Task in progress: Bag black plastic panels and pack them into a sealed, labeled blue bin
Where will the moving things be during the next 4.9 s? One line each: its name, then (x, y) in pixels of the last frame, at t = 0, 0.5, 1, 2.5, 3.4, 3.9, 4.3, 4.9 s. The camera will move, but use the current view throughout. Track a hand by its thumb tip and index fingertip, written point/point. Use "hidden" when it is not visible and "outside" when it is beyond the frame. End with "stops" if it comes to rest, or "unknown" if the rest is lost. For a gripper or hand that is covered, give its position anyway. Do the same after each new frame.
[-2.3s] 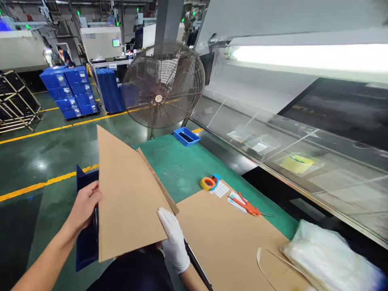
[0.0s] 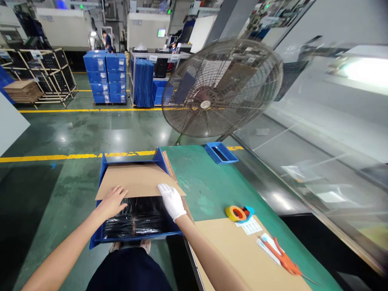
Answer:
brown cardboard sheet: (138, 181) (137, 185) (135, 191) (135, 194) (138, 187) stops
left hand: (125, 204)/(128, 192) (122, 204)/(131, 196) (120, 229)/(131, 209) (148, 201)/(147, 186) (159, 210)/(158, 201) (136, 201)/(140, 187) (138, 180)/(136, 164) (130, 203)/(134, 186)
right hand: (164, 192)/(157, 186) (165, 198)/(158, 192) (163, 220)/(163, 213) unknown

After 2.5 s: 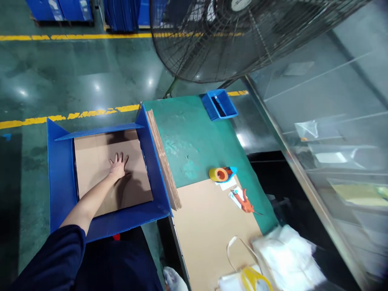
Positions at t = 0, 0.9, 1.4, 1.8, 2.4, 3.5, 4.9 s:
blue and orange tape dispenser: (222, 175) (222, 175) (222, 175) (222, 175) (222, 175) (222, 175) (151, 161)
left hand: (129, 173)/(127, 157) (140, 190)/(140, 176) (113, 183)/(116, 166) (113, 156)/(107, 135) (110, 177)/(113, 158) (118, 180)/(112, 168) (117, 180)/(115, 167)

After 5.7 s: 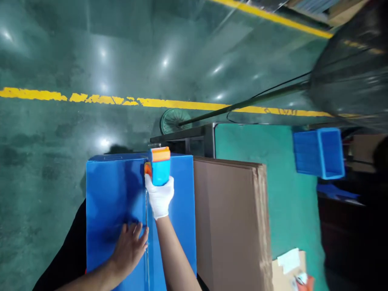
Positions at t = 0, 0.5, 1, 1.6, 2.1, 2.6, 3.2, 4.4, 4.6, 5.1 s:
blue and orange tape dispenser: (158, 167) (165, 176) (163, 175) (159, 169) (159, 169) (158, 170) (155, 174) (154, 178) stops
left hand: (145, 243)/(149, 229) (141, 164)/(138, 157) (140, 170)/(146, 156) (167, 146)/(152, 156) (162, 148)/(157, 154) (155, 134)/(152, 140) (147, 139)/(145, 143) (149, 136)/(145, 139) (149, 135)/(145, 138) (147, 140)/(142, 143)
right hand: (146, 172)/(159, 178) (148, 181)/(159, 177) (148, 179)/(153, 178) (146, 174)/(153, 170) (146, 173)/(154, 169) (148, 177)/(156, 182) (148, 182)/(154, 185) (147, 187)/(155, 192) stops

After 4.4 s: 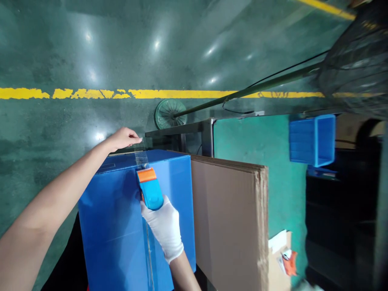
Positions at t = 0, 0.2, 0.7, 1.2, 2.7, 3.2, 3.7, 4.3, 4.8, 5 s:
blue and orange tape dispenser: (150, 188) (150, 188) (149, 187) (149, 188) (150, 184) (150, 184) (150, 213) (146, 223) (148, 266) (148, 270)
left hand: (142, 141)/(138, 144) (141, 140)/(137, 143) (140, 144)/(135, 147) (141, 135)/(136, 139) (129, 144)/(128, 145) (148, 159)/(143, 158) unknown
right hand: (143, 199)/(151, 203) (142, 198)/(151, 202) (143, 196)/(151, 200) (142, 199)/(150, 201) (142, 195)/(150, 197) (142, 194)/(150, 198) (146, 225)/(152, 227) (143, 239)/(149, 238) (146, 283)/(151, 281) (147, 288)/(152, 286)

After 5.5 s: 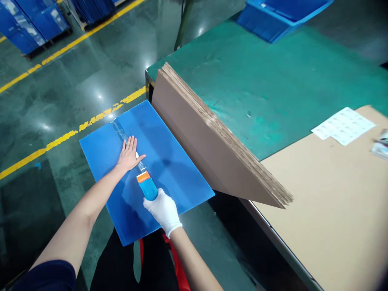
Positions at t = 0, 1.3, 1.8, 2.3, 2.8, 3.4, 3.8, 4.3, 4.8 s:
blue and orange tape dispenser: (147, 186) (171, 232) (182, 253) (178, 241) (176, 235) (174, 234) (175, 233) (175, 232) (172, 227)
left hand: (144, 154)/(136, 138) (144, 153)/(135, 137) (144, 153)/(135, 136) (144, 153)/(135, 135) (170, 200)/(164, 176) (175, 202)/(166, 178) unknown
right hand: (147, 197)/(153, 195) (174, 246)/(177, 244) (188, 272)/(191, 271) (182, 261)/(184, 256) (179, 251)/(180, 247) (177, 249)/(177, 241) unknown

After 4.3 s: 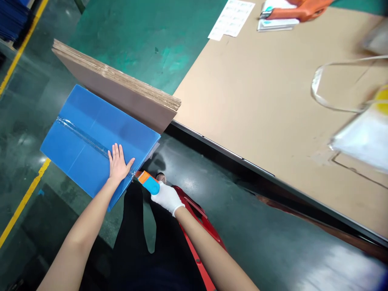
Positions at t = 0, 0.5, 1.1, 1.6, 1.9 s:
left hand: (133, 158)/(119, 143) (139, 172)/(132, 155) stops

